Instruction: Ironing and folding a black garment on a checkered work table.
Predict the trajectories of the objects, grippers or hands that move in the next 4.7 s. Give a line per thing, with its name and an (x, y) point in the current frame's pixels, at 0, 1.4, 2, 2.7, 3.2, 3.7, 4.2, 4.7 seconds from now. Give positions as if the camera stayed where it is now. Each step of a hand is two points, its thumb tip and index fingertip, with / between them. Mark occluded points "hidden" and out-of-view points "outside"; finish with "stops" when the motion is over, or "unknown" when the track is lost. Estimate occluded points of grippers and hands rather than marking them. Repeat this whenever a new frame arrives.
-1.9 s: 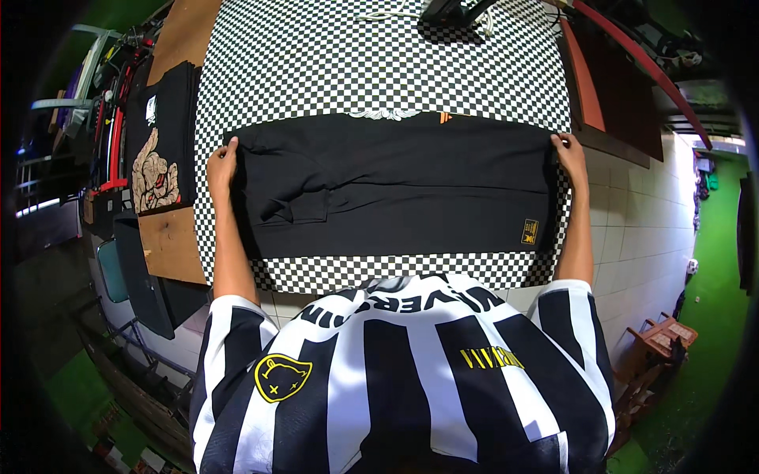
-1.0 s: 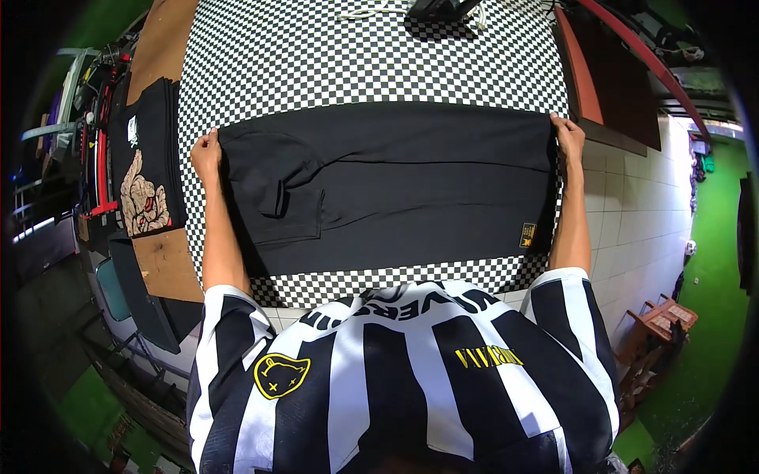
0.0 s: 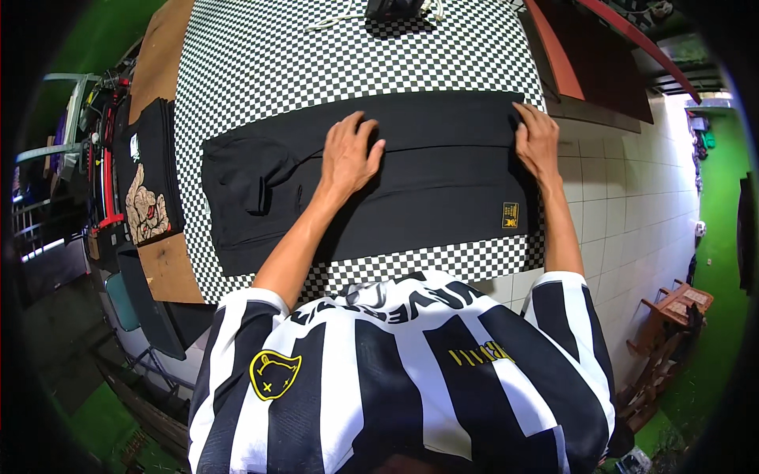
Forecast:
black T-shirt with small yellow label: (382, 177) (355, 183) stops
left hand: (381, 142)/(374, 122) (277, 161)/(283, 160) (272, 183)/(279, 178) (278, 206)/(270, 200) (274, 177)/(263, 164) (280, 148)/(265, 123) (312, 185)/(303, 153) (354, 145)/(352, 132)
right hand: (520, 126)/(515, 106) (350, 190)/(343, 170) (326, 186)/(319, 173) (365, 202)/(354, 197) (349, 187)/(338, 168) (340, 194)/(327, 165) (339, 227)/(323, 200) (484, 165)/(480, 148)

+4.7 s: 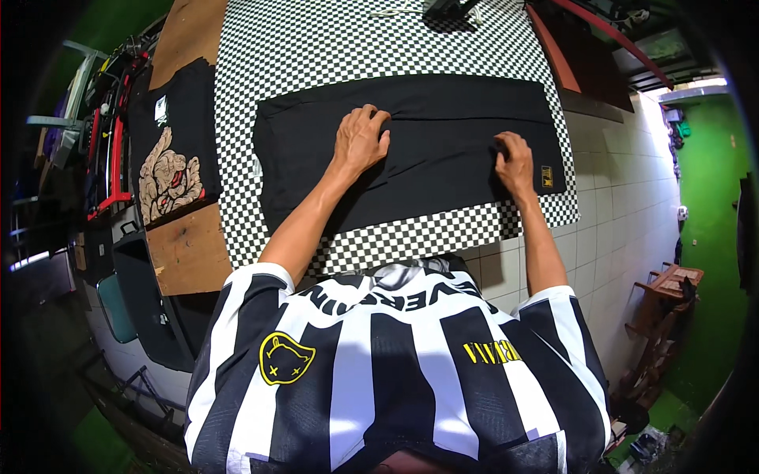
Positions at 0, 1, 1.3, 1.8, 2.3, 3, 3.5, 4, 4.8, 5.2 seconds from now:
left hand: (387, 130)/(387, 117) (372, 101)/(366, 95) (371, 94)/(365, 91) (435, 117)/(431, 91) (459, 135)/(440, 106) (332, 123)/(310, 104) (313, 123)/(292, 105) (342, 130)/(324, 102) (322, 135)/(298, 108) (333, 146)/(317, 115)
right hand: (503, 151)/(500, 135) (529, 92)/(527, 83) (522, 91)/(522, 90) (495, 119)/(486, 95) (494, 125)/(495, 100) (378, 121)/(370, 98) (374, 125)/(366, 100) (347, 128)/(338, 103) (344, 125)/(333, 101) (346, 128)/(331, 107)

